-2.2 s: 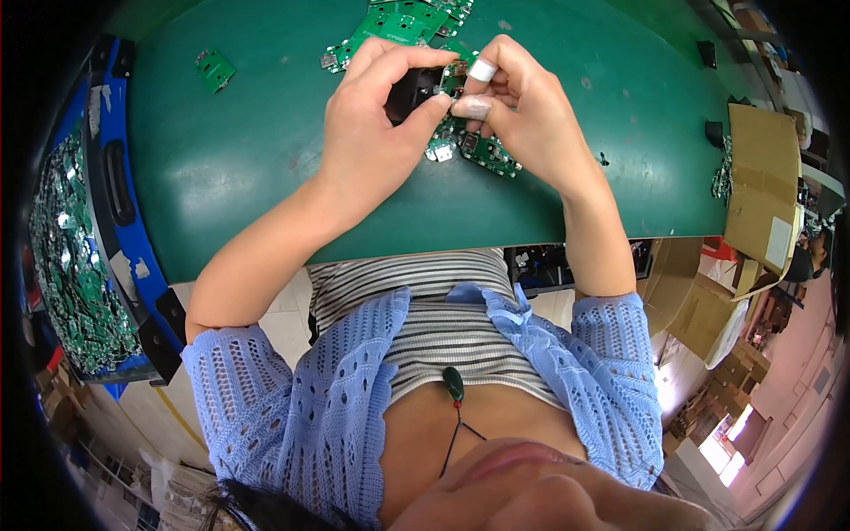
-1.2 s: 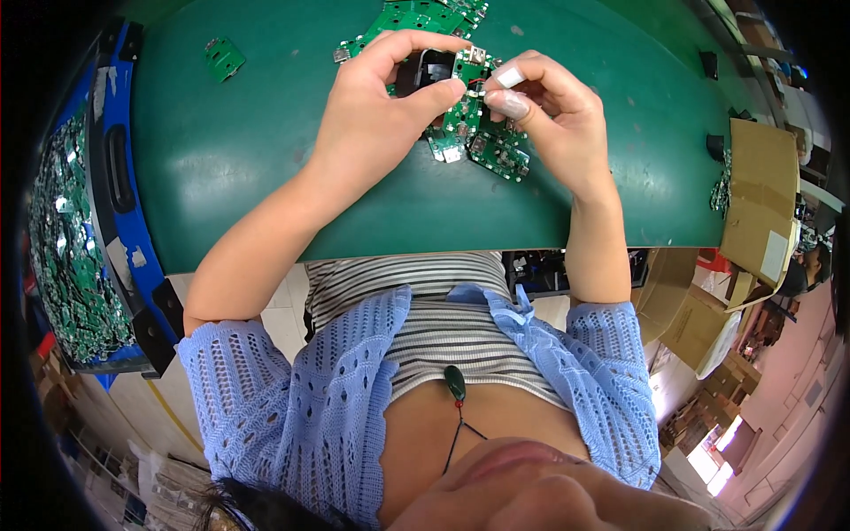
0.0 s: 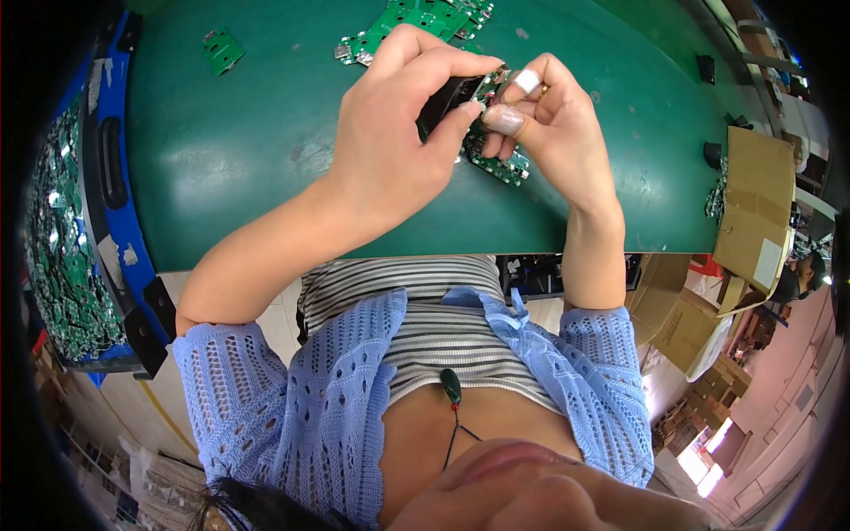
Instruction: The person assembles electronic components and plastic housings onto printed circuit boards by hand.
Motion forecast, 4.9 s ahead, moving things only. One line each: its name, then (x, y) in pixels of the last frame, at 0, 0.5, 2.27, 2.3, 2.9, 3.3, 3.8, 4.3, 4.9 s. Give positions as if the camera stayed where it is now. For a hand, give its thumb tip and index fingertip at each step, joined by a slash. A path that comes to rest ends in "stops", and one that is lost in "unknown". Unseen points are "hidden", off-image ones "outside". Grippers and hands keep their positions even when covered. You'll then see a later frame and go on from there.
black plastic housing: (449, 104) (433, 40) (479, 59) (484, 60) (579, 18) outside outside stops
green circuit board: (489, 96) (477, 49) (502, 60) (504, 61) (607, 32) outside outside stops
left hand: (467, 104)/(492, 67) (459, 45)/(452, 8) (490, 71)/(476, 31) (491, 68)/(478, 32) (597, 15)/(587, 10) outside (598, 254)/(612, 238) (573, 217)/(581, 180) (574, 200)/(576, 167)
right hand: (486, 105)/(509, 95) (480, 74)/(504, 37) (494, 83)/(518, 69) (493, 87)/(517, 67) (667, 109)/(690, 91) (623, 254)/(621, 265) (591, 239)/(594, 250) (565, 203)/(572, 207) (560, 191)/(560, 199)

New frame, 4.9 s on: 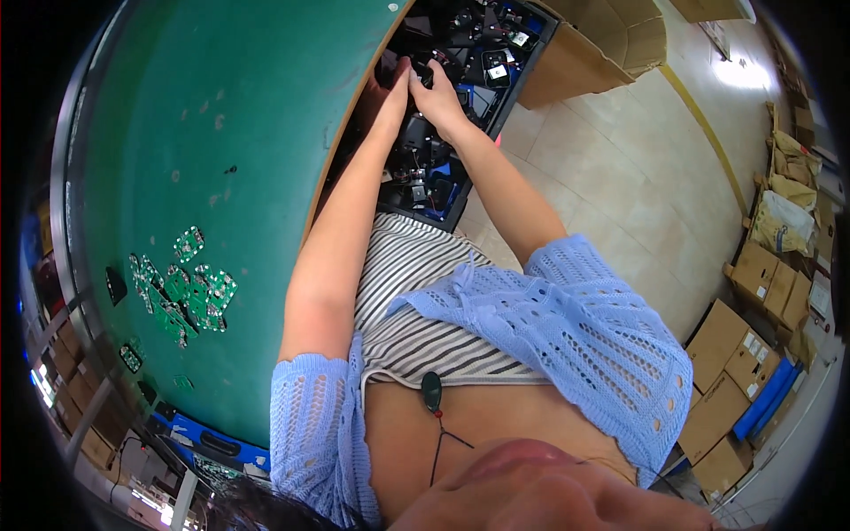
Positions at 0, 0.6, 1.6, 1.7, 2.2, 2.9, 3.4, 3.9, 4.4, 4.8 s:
bunch of black plastic housings: (420, 74) (486, 77) (223, 59) (232, 47) (218, 57) stops
black plastic housing: hidden hidden hidden hidden (169, 89) (169, 89) (154, 108) (151, 330) (200, 338) (203, 335)
green circuit board: (189, 243) (189, 243) (189, 243) (189, 243) (189, 243) (187, 236) (190, 248) (190, 248) (221, 198) (171, 289)
left hand: (412, 59)/(371, 44) (496, 82)/(480, 40) (199, 35)/(170, 31) (217, 26)/(180, 18) (160, 127)/(112, 108) (148, 277)/(142, 261) (122, 231)/(115, 204) (125, 313)/(138, 282) (201, 319)/(185, 312) (194, 316)/(176, 297)
right hand: (400, 69)/(426, 60) (502, 91)/(493, 79) (239, 15)/outside outside outside (232, 194)/(206, 171) (153, 97)/(148, 90) (136, 280)/(124, 282) (241, 194)/(217, 170) (162, 268)/(149, 270)

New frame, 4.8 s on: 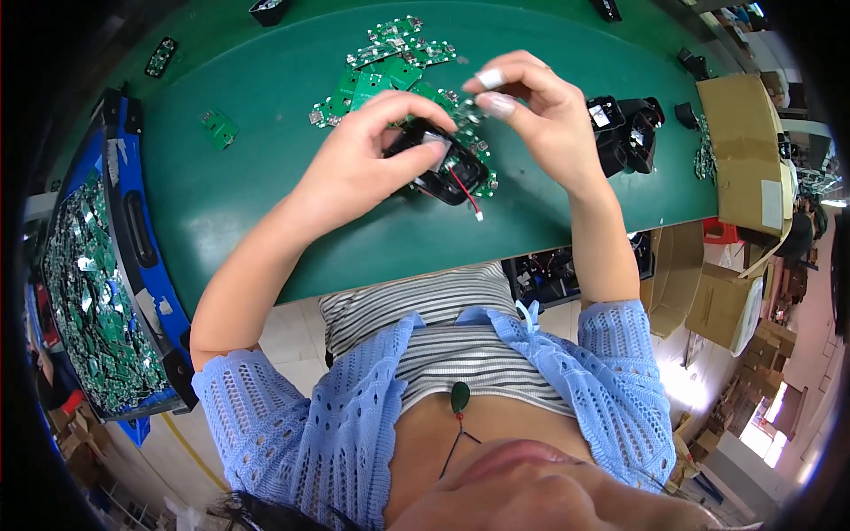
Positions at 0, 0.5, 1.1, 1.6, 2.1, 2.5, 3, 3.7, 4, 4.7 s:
black plastic housing: (438, 162) (406, 109) (368, 80) (366, 87) (376, 119) (383, 169) (375, 119) (366, 50) (373, 51) (407, 78)
green circuit board: (466, 113) (461, 85) (453, 49) (419, 69) (422, 101) (415, 149) (412, 112) (380, 71) (394, 63) (437, 86)
left hand: (435, 141)/(446, 115) (403, 97)/(399, 83) (364, 71)/(361, 69) (372, 74)/(365, 68) (402, 114)/(380, 90) (405, 152)/(384, 136) (401, 114)/(382, 100) (368, 63)/(369, 39) (399, 62)/(393, 41) (426, 71)/(431, 73)
right hand: (482, 99)/(478, 82) (420, 101)/(413, 86) (484, 70)/(474, 79) (454, 81)/(449, 92) (455, 113)/(456, 120) (469, 162)/(464, 124) (422, 102)/(425, 75) (409, 63)/(416, 55) (423, 65)/(424, 44) (448, 72)/(454, 58)

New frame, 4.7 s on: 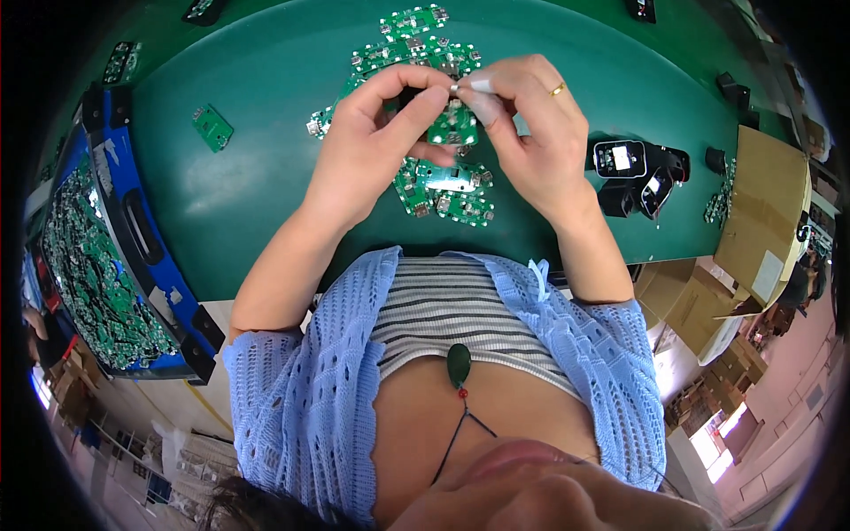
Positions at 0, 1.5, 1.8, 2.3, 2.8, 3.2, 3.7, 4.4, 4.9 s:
black plastic housing: (418, 104) (416, 101) (419, 107) (404, 79) (414, 114) (411, 120) (433, 114) (447, 8) hidden
green circuit board: (452, 114) (444, 103) (444, 102) (434, 83) (414, 143) (448, 113) (433, 114) hidden hidden
left hand: (442, 92)/(448, 88) (424, 110)/(438, 58) (425, 115)/(442, 65) (406, 84)/(392, 33) (410, 135)/(424, 92) (418, 127)/(412, 93) (410, 124)/(416, 86) outside outside
right hand: (468, 96)/(477, 85) (469, 118)/(467, 101) (466, 114)/(468, 96) (441, 105)/(467, 60) (441, 165)/(422, 152) (455, 122)/(461, 104) (443, 125)/(454, 118) (483, 7)/outside outside

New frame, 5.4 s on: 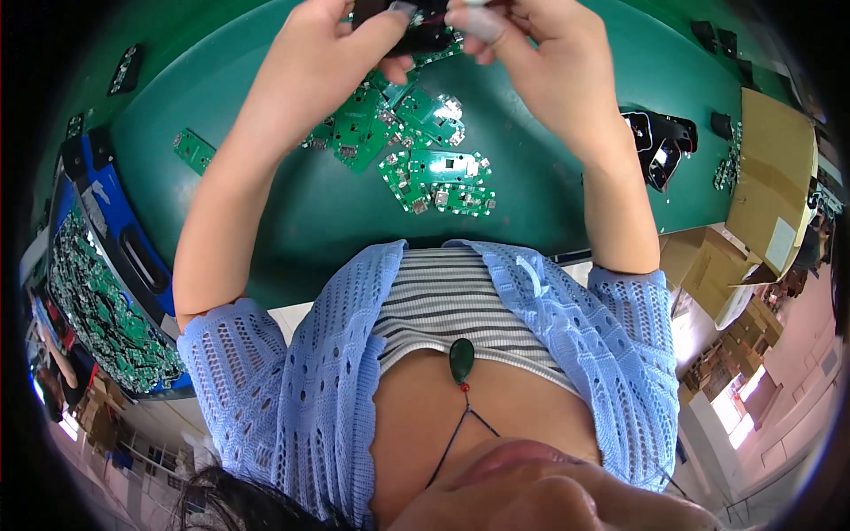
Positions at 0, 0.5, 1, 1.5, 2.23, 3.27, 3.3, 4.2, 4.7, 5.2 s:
black plastic housing: (405, 23) (349, 86) (362, 85) (388, 78) (376, 81) (377, 97) (377, 97) (370, 98) (379, 101) (385, 114)
green circuit board: (433, 44) (425, 44) (409, 87) (414, 79) (409, 88) (421, 103) (421, 103) (400, 93) (404, 91) (412, 98)
left hand: (427, 3)/outside (340, 71)/(348, 59) (362, 66)/(373, 52) (414, 76)/(391, 50) (406, 84)/(410, 59) (420, 88)/(414, 82) (422, 90)/(417, 85) (424, 100)/(386, 28) (400, 107)/(400, 38) (408, 111)/(415, 53)
right hand: (478, 21)/outside (471, 36)/(459, 15) (457, 91)/(478, 56) (439, 87)/(458, 53) (442, 78)/(443, 61) (438, 101)/(445, 75) (439, 102)/(447, 76) (441, 96)/(449, 90) (437, 105)/(437, 92) (441, 93)/(455, 90)

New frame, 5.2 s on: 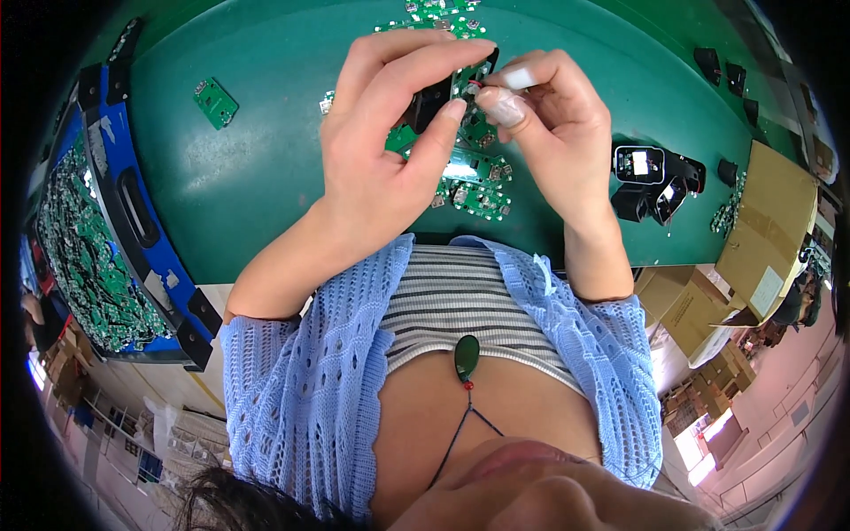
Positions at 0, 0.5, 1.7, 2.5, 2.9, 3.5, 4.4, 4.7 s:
black plastic housing: (436, 98) (424, 74) (415, 87) (432, 105) (428, 97) (406, 52) (416, 95) (447, 85)
green circuit board: (470, 88) (459, 76) (459, 91) (462, 102) (467, 107) (439, 52) (459, 104) (458, 86)
left hand: (455, 101)/(482, 48) (448, 93)/(455, 28) (443, 96)/(448, 70) (449, 103)/(465, 80) (458, 113)/(473, 84) (435, 66)/(412, 1) (414, 93)/(454, 60) (448, 56)/(458, 35)
right hand: (488, 91)/(500, 92) (481, 97)/(488, 81) (491, 103)/(491, 88) (482, 110)/(496, 94) (480, 124)/(488, 107) (466, 86)/(478, 42) (513, 131)/(518, 105) (507, 117)/(532, 78)

